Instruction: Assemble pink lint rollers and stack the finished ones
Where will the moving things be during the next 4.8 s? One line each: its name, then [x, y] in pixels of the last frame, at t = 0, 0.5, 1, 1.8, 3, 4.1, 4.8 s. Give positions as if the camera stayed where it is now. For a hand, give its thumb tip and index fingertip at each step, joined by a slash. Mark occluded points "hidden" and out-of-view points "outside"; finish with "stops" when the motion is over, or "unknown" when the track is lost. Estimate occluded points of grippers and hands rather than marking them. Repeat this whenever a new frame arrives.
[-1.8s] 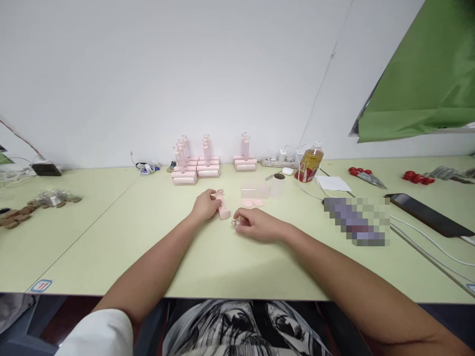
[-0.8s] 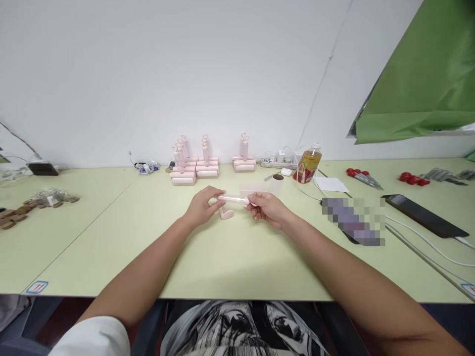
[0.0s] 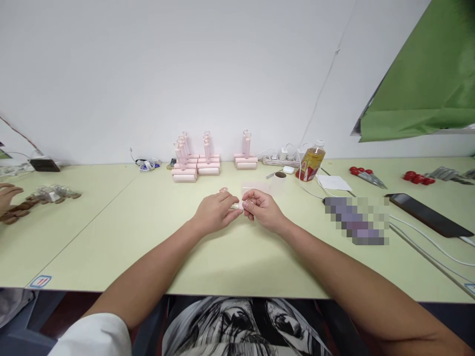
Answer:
translucent pink handle tube: [235, 206] [236, 207] [236, 206] [236, 206] [212, 197] [240, 197] [276, 203]
small pink handle plug with loop: [243, 205] [242, 206] [243, 205] [242, 205] [282, 194] hidden [285, 196]
left hand: [240, 211]/[236, 205] [240, 212]/[234, 208] [240, 211]/[230, 210] [242, 212]/[230, 214] [219, 192]/[216, 189] [233, 205]/[230, 194] [224, 194]/[224, 198]
right hand: [242, 201]/[243, 201] [241, 204]/[242, 205] [242, 202]/[243, 204] [242, 203]/[243, 206] [285, 196]/[283, 188] [251, 198]/[251, 196] [289, 210]/[292, 207]

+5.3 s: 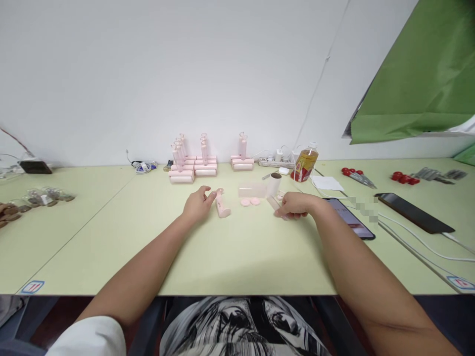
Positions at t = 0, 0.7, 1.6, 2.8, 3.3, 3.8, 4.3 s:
white lint paper roll: [273, 185] [273, 185] [273, 185] [274, 184] [277, 182] [277, 177] [237, 199]
left hand: [215, 192]/[212, 192] [227, 202]/[228, 196] [215, 202]/[208, 197] [215, 203]/[210, 197] [215, 203]/[209, 196] [208, 192]/[204, 185] [234, 210]/[231, 190]
right hand: [277, 217]/[287, 217] [266, 202]/[277, 211] [292, 173]/[291, 182] [270, 184]/[283, 167] [275, 181]/[285, 165] [272, 178]/[289, 158] [245, 201]/[247, 191]

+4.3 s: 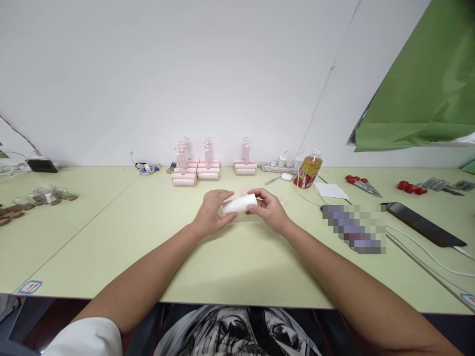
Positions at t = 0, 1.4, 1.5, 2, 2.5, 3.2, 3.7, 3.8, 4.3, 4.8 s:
white lint paper roll: [240, 204] [227, 202] [226, 202] [224, 200] [224, 202] [231, 207] stops
round pink end cap: [258, 206] [258, 206] [258, 206] [258, 206] [256, 208] [257, 194] [244, 201] stops
left hand: [236, 214]/[234, 194] [229, 210]/[225, 191] [229, 209]/[225, 190] [227, 206]/[221, 189] [227, 207]/[224, 191] [233, 214]/[233, 200] [234, 214]/[234, 200] [234, 214]/[235, 199] [236, 218]/[237, 202] [236, 218]/[237, 202]
right hand: [248, 206]/[249, 196] [296, 191]/[315, 184] [296, 192]/[315, 185] [264, 206]/[255, 201] [255, 215]/[251, 209] [257, 195]/[256, 192] [246, 208]/[251, 212] [245, 209]/[251, 214] [246, 208]/[244, 202] [245, 208]/[243, 199]

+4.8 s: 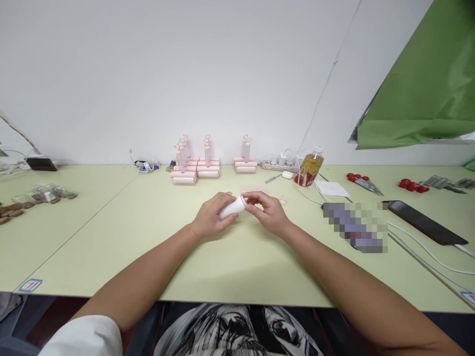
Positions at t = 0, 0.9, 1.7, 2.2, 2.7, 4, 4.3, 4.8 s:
white lint paper roll: [232, 207] [229, 203] [230, 203] [229, 203] [230, 203] [229, 199] [234, 195] [226, 190]
round pink end cap: [243, 201] [242, 198] [242, 197] [241, 198] [241, 199] [214, 190] [217, 193] hidden
left hand: [236, 217]/[237, 200] [232, 210]/[232, 197] [233, 211]/[232, 197] [232, 211]/[233, 197] [233, 211]/[233, 197] [224, 192]/[211, 191] [227, 196]/[217, 194] [214, 186]/[210, 183]
right hand: [246, 206]/[243, 197] [248, 205]/[246, 194] [248, 207]/[245, 189] [248, 207]/[245, 188] [247, 208]/[239, 197] [239, 214]/[237, 199] [247, 203]/[247, 188] [251, 203]/[246, 198]

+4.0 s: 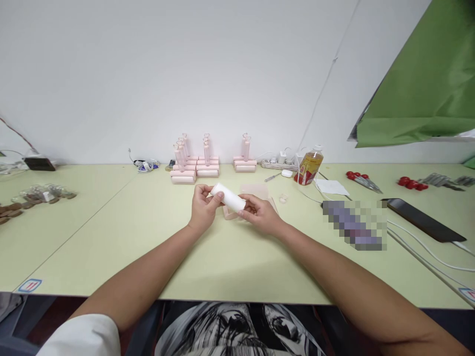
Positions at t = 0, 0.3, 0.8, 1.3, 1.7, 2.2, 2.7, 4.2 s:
white lint paper roll: [229, 198] [234, 194] [225, 189] [226, 188] [226, 188] [226, 189] [233, 195] [249, 210]
round pink end cap: [214, 189] [216, 192] hidden hidden hidden hidden hidden [249, 223]
round pink end cap: hidden [246, 205] [246, 205] [248, 206] [248, 206] [250, 208] [250, 194] hidden
left hand: [223, 191]/[211, 190] [226, 195]/[216, 193] [213, 185]/[210, 182] [214, 185]/[212, 183] [215, 186]/[212, 184] [215, 187]/[212, 185] [222, 190]/[219, 188] [248, 225]/[237, 229]
right hand: [239, 213]/[237, 198] [246, 202]/[246, 187] [250, 202]/[245, 197] [246, 214]/[243, 203] [251, 211]/[246, 209] [254, 211]/[249, 213] [249, 197]/[251, 188] [253, 203]/[245, 200]

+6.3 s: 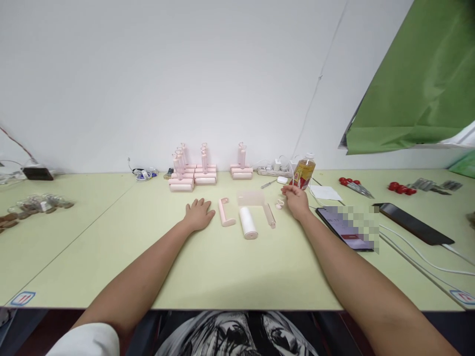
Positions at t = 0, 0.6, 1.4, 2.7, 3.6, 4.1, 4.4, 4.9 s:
pink roller frame: [223, 214] [225, 218] [233, 229] [232, 233] [236, 237] [241, 234] stops
round pink end cap: hidden hidden [241, 202] [234, 207] [235, 212] [234, 213] stops
left hand: [213, 211]/[211, 205] [222, 215]/[218, 204] [228, 212]/[222, 217] [225, 215]/[219, 217] [229, 219]/[232, 213] [236, 222]/[234, 215] [235, 219]/[231, 212] [236, 214]/[228, 217]
right hand: [286, 192]/[282, 189] [244, 214]/[248, 205] [243, 220]/[240, 202] [242, 224]/[235, 203] [241, 230]/[234, 210] [245, 229]/[235, 205] [248, 229]/[232, 208] [248, 231]/[231, 213]

